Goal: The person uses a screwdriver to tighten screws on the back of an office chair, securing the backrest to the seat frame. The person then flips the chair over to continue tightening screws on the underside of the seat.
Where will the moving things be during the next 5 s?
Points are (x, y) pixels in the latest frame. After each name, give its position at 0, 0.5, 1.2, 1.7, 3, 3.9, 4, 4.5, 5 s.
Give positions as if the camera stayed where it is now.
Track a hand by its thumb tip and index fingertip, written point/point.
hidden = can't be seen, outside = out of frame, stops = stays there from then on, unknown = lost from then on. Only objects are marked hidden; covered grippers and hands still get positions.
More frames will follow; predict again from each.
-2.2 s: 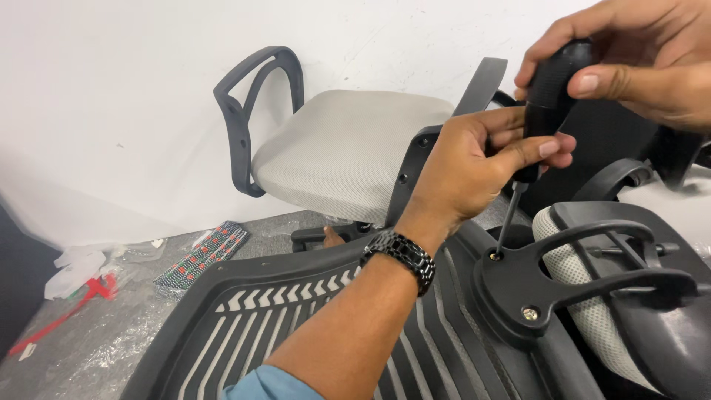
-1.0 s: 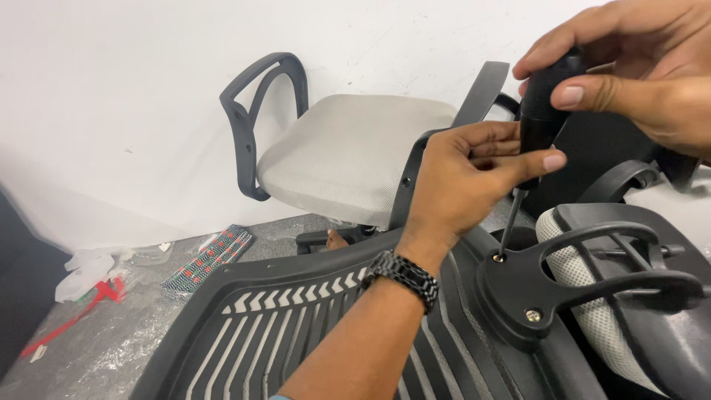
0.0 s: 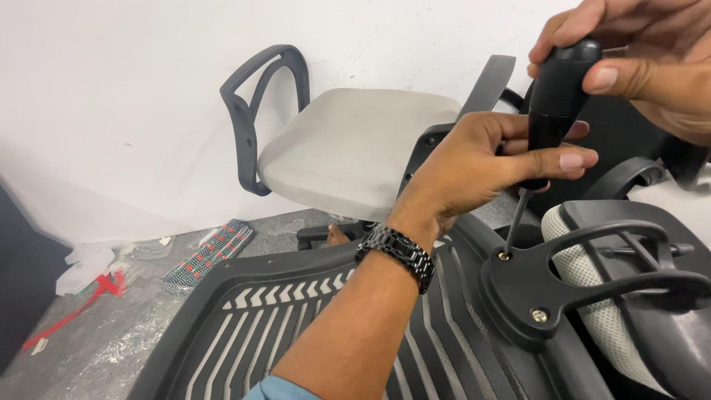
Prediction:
left hand: (587, 160)/(563, 147) (588, 156)/(556, 153) (592, 166)/(549, 158) (576, 165)/(529, 132) (550, 164)/(529, 136) (542, 160)/(527, 135) (540, 160)/(526, 136) (539, 165)/(523, 139) (540, 162)/(519, 141)
right hand: (578, 72)/(561, 40) (579, 68)/(559, 47) (578, 66)/(536, 50) (571, 58)/(547, 67) (568, 60)/(554, 74) (570, 57)/(565, 72) (567, 56)/(562, 71) (572, 57)/(569, 71) (562, 64)/(556, 72)

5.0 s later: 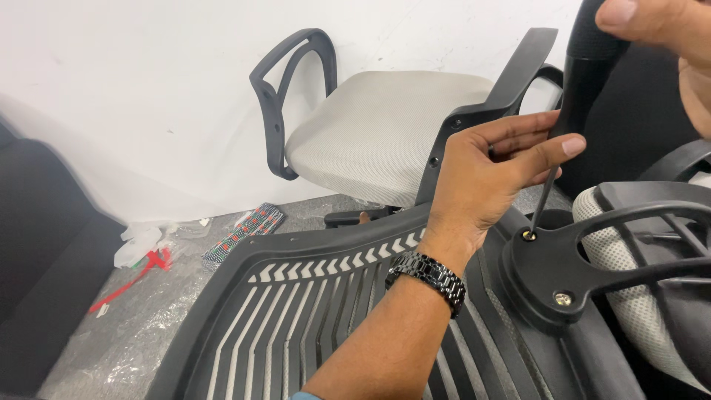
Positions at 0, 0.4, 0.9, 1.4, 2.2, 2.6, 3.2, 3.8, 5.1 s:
black-handled screwdriver: (574, 109) (573, 111) (570, 111) (563, 111) (563, 113) (561, 112) (563, 113) (563, 109) (563, 121)
left hand: (578, 146)/(555, 124) (572, 171)/(550, 132) (522, 236)/(515, 218) (530, 234)/(523, 227) (529, 234)/(521, 229) (530, 234)/(521, 227) (529, 234)/(522, 226) (529, 233)/(523, 227) (533, 240)/(527, 229)
right hand: (608, 35)/(601, 45) (608, 35)/(600, 44) (601, 32)/(591, 39) (587, 45)/(565, 43) (579, 48)/(556, 28) (598, 37)/(571, 30) (590, 37)/(572, 43) (592, 26)/(573, 33) (589, 33)/(567, 34)

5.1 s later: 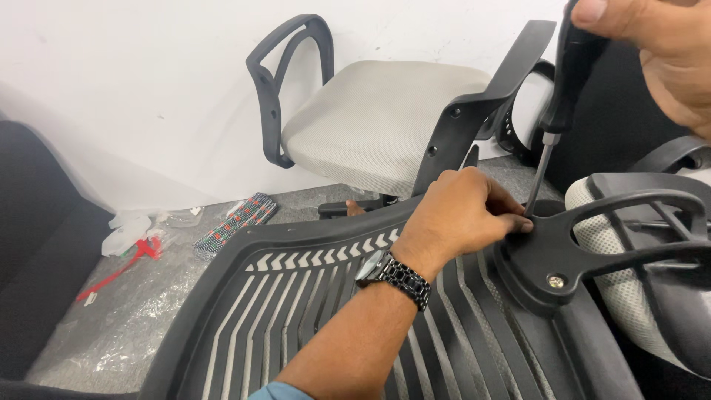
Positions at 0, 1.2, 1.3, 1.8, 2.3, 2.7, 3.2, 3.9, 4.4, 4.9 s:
black-handled screwdriver: (561, 106) (574, 97) (577, 93) (557, 103) (557, 108) (562, 111) (564, 110) (574, 108) (574, 106) (566, 105)
left hand: (526, 225)/(520, 215) (524, 230)/(516, 221) (524, 229)/(515, 220) (518, 226)/(508, 218) (514, 227)/(510, 216) (511, 234)/(509, 222) stops
right hand: (590, 15)/(568, 17) (624, 21)/outside (611, 15)/outside (563, 46)/outside (571, 48)/outside (583, 49)/outside (591, 51)/outside (590, 46)/outside (594, 43)/outside (608, 39)/outside

